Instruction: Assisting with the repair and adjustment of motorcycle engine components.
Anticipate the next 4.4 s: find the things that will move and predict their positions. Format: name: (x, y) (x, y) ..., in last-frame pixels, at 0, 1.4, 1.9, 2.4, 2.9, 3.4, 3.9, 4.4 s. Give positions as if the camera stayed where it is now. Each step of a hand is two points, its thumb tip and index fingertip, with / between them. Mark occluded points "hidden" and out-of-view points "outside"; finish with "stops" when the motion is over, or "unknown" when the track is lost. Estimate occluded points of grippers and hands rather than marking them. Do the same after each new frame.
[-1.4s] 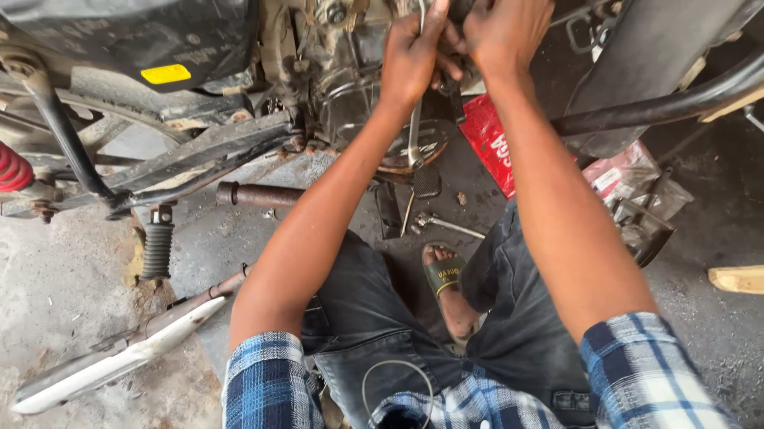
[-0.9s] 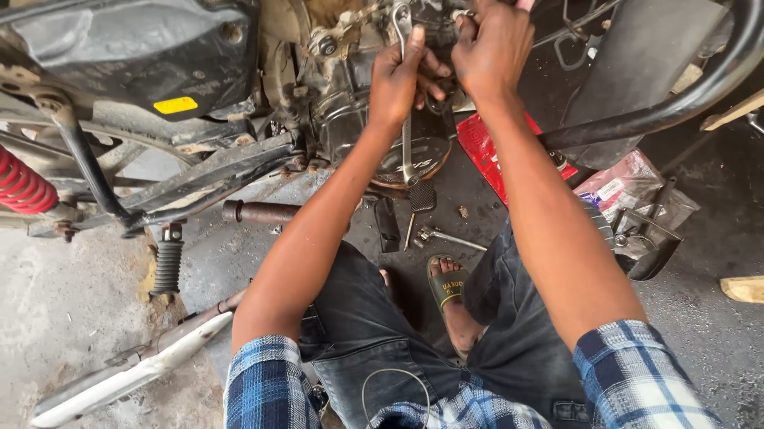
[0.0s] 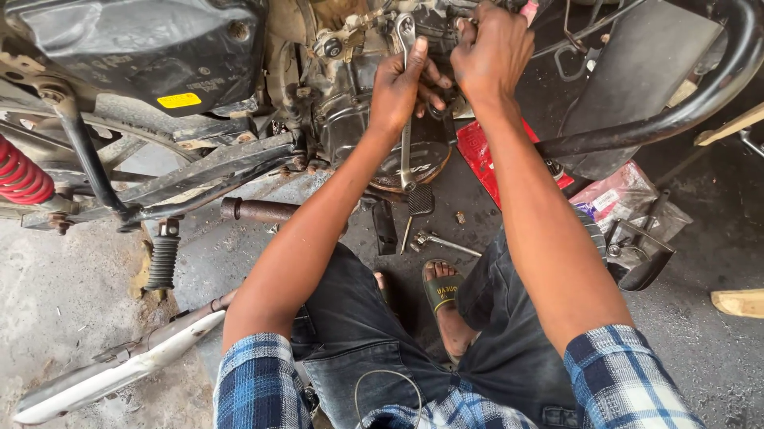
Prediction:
right hand: (466, 18)/(477, 25) (467, 20)/(481, 30) (456, 18)/(478, 21) (467, 4)/(477, 17) (466, 8)/(477, 15) (465, 14)/(475, 19) (461, 20)/(472, 18) (479, 20)/(494, 34)

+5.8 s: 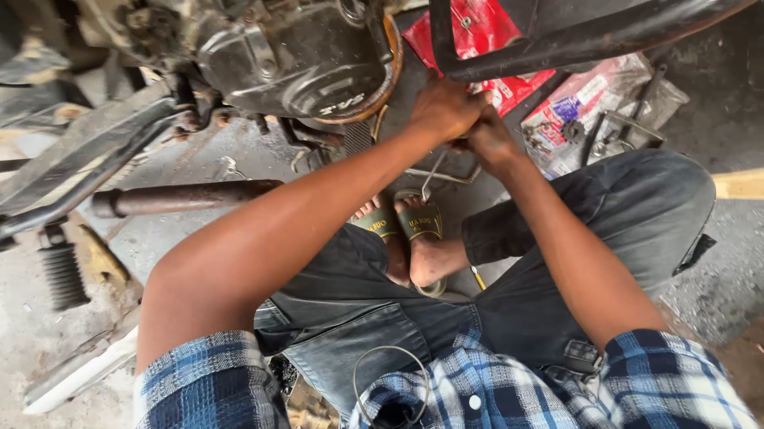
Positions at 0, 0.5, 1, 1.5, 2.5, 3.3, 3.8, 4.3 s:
silver ring spanner: (441, 157) (459, 136) (480, 112) stops
yellow-handled screwdriver: hidden hidden hidden hidden (651, 96) outside outside outside
left hand: (490, 96)/(473, 83) (500, 79)/(503, 47) (488, 82)/(487, 58) (500, 113)/(498, 79) outside outside/(322, 24) outside outside
right hand: (450, 127)/(446, 117) (511, 94)/(513, 95) (508, 103)/(502, 80) (565, 247)/(564, 246) outside/(754, 140) unknown

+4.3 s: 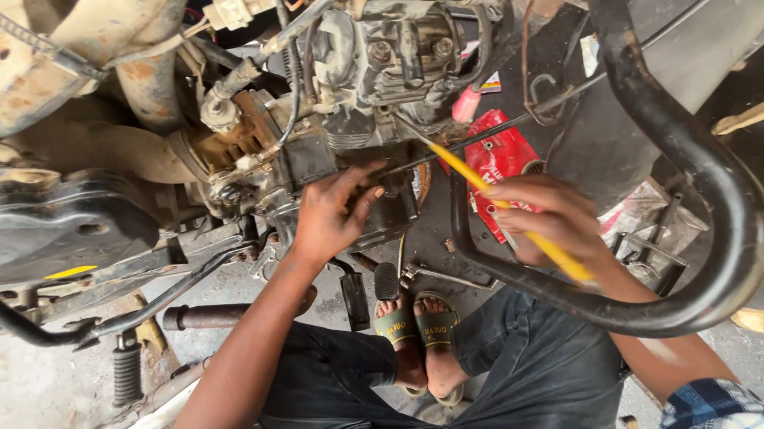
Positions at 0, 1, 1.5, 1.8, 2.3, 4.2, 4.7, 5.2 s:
yellow-handled screwdriver: (525, 226) (538, 226) (504, 146) (511, 154) (487, 158) hidden hidden hidden
left hand: (378, 192)/(379, 161) (366, 167)/(369, 155) (371, 171)/(373, 158) (374, 174)/(374, 162) (374, 161)/(373, 143) unknown
right hand: (509, 214)/(519, 211) (492, 214)/(495, 191) (455, 131)/(457, 120) (454, 137)/(458, 129) (435, 136)/(441, 126) outside outside outside

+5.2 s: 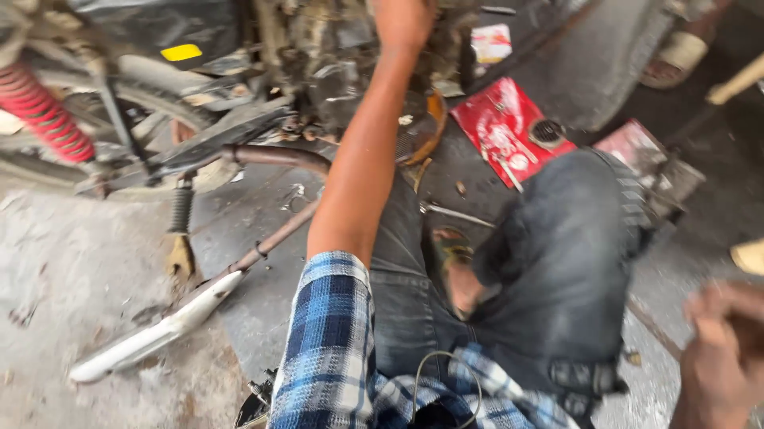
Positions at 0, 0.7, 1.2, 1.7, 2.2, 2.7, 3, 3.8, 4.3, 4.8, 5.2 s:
yellow-handled screwdriver: hidden outside outside outside outside outside outside outside outside outside (459, 2)
left hand: outside outside outside outside outside outside outside outside outside (379, 6)/outside outside
right hand: (683, 314)/(693, 300) outside outside outside outside outside outside outside outside outside outside

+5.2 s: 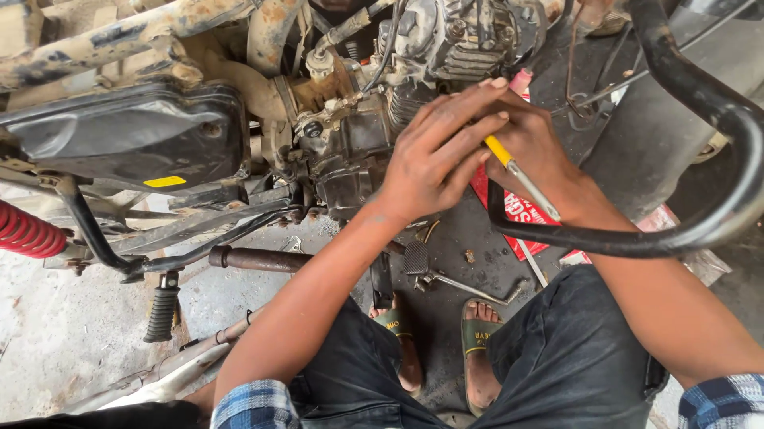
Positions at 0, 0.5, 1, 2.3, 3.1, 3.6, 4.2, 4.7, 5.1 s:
yellow-handled screwdriver: (500, 153) (519, 147) (538, 127) (547, 151) (589, 172) (589, 172) (589, 172) (559, 157) (618, 146)
smartphone in gold case: hidden hidden hidden hidden hidden (555, 81) (680, 47) (703, 52) (629, 70)
left hand: (475, 147)/(496, 110) (500, 140)/(506, 116) (508, 126)/(527, 110) (490, 131)/(508, 104) outside (508, 34)/(511, 28) (558, 41)/(563, 7) (500, 143)/(521, 118) (552, 160)/(560, 137)
right hand: (489, 142)/(472, 118) (526, 117)/(537, 78) (535, 111)/(543, 72) (549, 94)/(561, 64) (553, 98)/(563, 61) (588, 136)/(518, 92) (583, 119)/(613, 22) (578, 98)/(684, 21) (552, 120)/(638, 42)

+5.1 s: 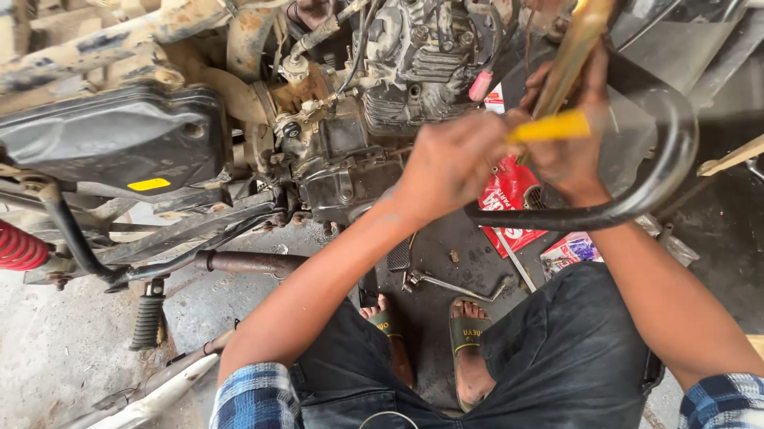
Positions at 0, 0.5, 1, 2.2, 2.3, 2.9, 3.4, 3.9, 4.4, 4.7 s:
yellow-handled screwdriver: (556, 127) (321, 71) (330, 63) (337, 72) (338, 72) (331, 61) (401, 75) (432, 79) (502, 92) (504, 98)
smartphone in gold case: (571, 62) (527, 106) (478, 150) (477, 150) (477, 149) (472, 147) (479, 142) (481, 145) (465, 165) (469, 170)
left hand: (506, 148)/(510, 124) (363, 109)/(362, 105) (365, 107)/(364, 101) (373, 91)/(368, 91) (373, 91)/(368, 91) (362, 87)/(377, 87) (417, 66)/(421, 79) (447, 71)/(442, 71) (468, 105)/(472, 79) (471, 119)/(470, 87)
right hand: (506, 112)/(577, 36) (494, 159)/(553, 71) (481, 160)/(489, 98) (490, 155)/(497, 105) (490, 153)/(497, 104) (479, 154)/(487, 100) (488, 150)/(490, 97) (485, 161)/(489, 102) (476, 190)/(473, 125) (481, 192)/(478, 131)

